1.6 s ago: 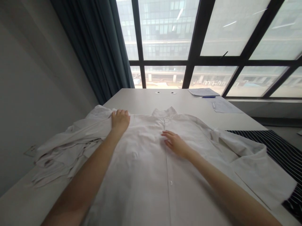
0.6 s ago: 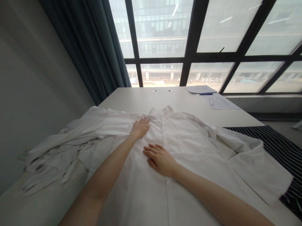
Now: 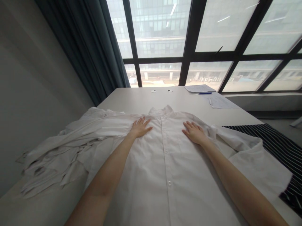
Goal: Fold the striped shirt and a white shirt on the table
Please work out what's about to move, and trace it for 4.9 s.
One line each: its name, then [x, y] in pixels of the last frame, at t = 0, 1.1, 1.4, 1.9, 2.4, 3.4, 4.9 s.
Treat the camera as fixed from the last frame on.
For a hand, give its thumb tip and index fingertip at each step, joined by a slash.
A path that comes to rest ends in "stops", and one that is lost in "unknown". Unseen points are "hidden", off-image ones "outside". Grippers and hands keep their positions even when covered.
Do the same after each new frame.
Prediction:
left hand: [152, 127]/[149, 119] [149, 128]/[147, 122] [155, 122]/[154, 117] [158, 123]/[154, 117] [159, 123]/[155, 116] [152, 122]/[149, 116] [146, 132]/[142, 124]
right hand: [183, 130]/[183, 124] [186, 126]/[184, 121] [178, 114]/[175, 110] [178, 112]/[176, 112] [173, 118]/[172, 115] [181, 120]/[180, 115] [185, 127]/[184, 122]

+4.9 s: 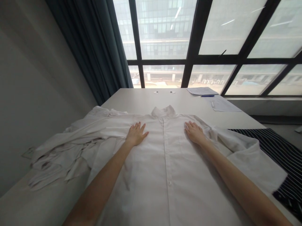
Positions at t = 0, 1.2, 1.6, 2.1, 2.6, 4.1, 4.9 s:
left hand: [148, 132]/[144, 124] [155, 137]/[155, 130] [148, 133]/[145, 126] [164, 143]/[161, 133] [165, 143]/[164, 133] [164, 129]/[161, 123] [152, 113]/[154, 112]
right hand: [186, 129]/[186, 124] [182, 133]/[179, 128] [189, 130]/[187, 124] [177, 136]/[175, 130] [181, 133]/[179, 127] [172, 115]/[174, 108] [180, 119]/[175, 118]

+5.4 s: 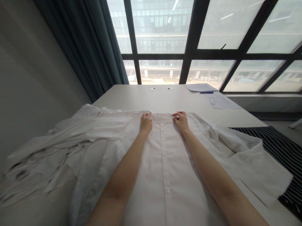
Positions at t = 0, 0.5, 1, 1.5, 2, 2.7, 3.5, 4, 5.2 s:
left hand: [151, 120]/[152, 113] [153, 120]/[152, 114] [146, 115]/[149, 113] [146, 113]/[149, 112] [151, 117]/[152, 113] [149, 119]/[152, 112] [156, 122]/[161, 117] [152, 118]/[158, 116] [151, 122]/[162, 119]
right hand: [174, 119]/[172, 116] [176, 120]/[170, 115] [172, 121]/[168, 116] [169, 122]/[165, 120] [173, 121]/[168, 119] [174, 118]/[173, 114] [167, 122]/[164, 117] [173, 119]/[167, 117] [176, 122]/[168, 118]

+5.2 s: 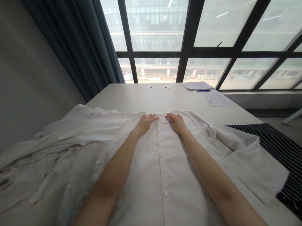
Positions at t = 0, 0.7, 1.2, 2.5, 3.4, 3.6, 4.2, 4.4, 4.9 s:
white button-up shirt: [162, 167] [163, 168] [162, 168] [162, 167] [162, 167] [163, 169] [162, 176] [163, 169] [161, 176]
left hand: [148, 122]/[159, 118] [157, 127]/[164, 121] [153, 127]/[155, 120] [148, 126]/[147, 118] [148, 133]/[144, 123] [140, 133]/[138, 125] [85, 130]/[86, 121] [49, 141]/[44, 133] [24, 125]/[26, 125]
right hand: [173, 121]/[165, 117] [171, 120]/[164, 117] [171, 121]/[163, 117] [171, 124]/[172, 116] [175, 128]/[176, 120] [185, 128]/[184, 121] [181, 150]/[176, 142] stops

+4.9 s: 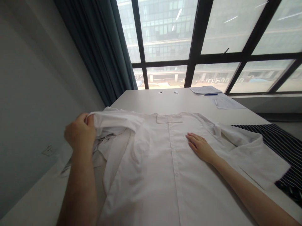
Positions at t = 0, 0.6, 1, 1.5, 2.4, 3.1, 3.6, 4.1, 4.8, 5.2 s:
left hand: [92, 117]/[90, 117] [155, 140]/[159, 136] [137, 146]/[134, 147] [153, 144]/[153, 143] [141, 139]/[144, 137] [134, 137]/[141, 132] [138, 130]/[142, 129] [150, 119]/[150, 118] [148, 118]/[149, 115] [157, 126]/[153, 120]
right hand: [189, 143]/[185, 137] [190, 144]/[184, 138] [174, 157]/[166, 151] [190, 136]/[186, 134] [203, 153]/[195, 143] [222, 172]/[213, 158] [227, 180]/[218, 171] [206, 166]/[204, 164] [213, 168]/[212, 167] [199, 182]/[190, 166]

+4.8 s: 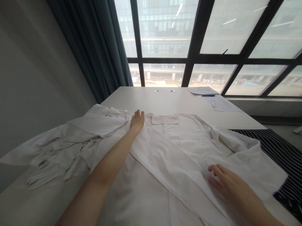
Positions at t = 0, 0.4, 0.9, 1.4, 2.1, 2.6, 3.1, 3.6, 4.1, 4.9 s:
white button-up shirt: [168, 163] [168, 164] [168, 165] [168, 166] [168, 166] [169, 165] [168, 164] [168, 166] [169, 171] [169, 174]
left hand: [142, 118]/[144, 115] [151, 128]/[148, 121] [148, 122]/[143, 117] [139, 122]/[139, 119] [135, 120]/[136, 120] [138, 118]/[139, 117] [142, 121]/[144, 120] [143, 129]/[142, 123] [124, 149]/[131, 139] [120, 145]/[127, 141]
right hand: [210, 177]/[208, 175] [195, 194]/[185, 176] [196, 198]/[187, 178] [204, 185]/[197, 171] [213, 185]/[208, 166] [203, 171]/[197, 162] [200, 173]/[193, 161] [201, 174]/[194, 160] [208, 178]/[202, 170] [214, 185]/[222, 190]

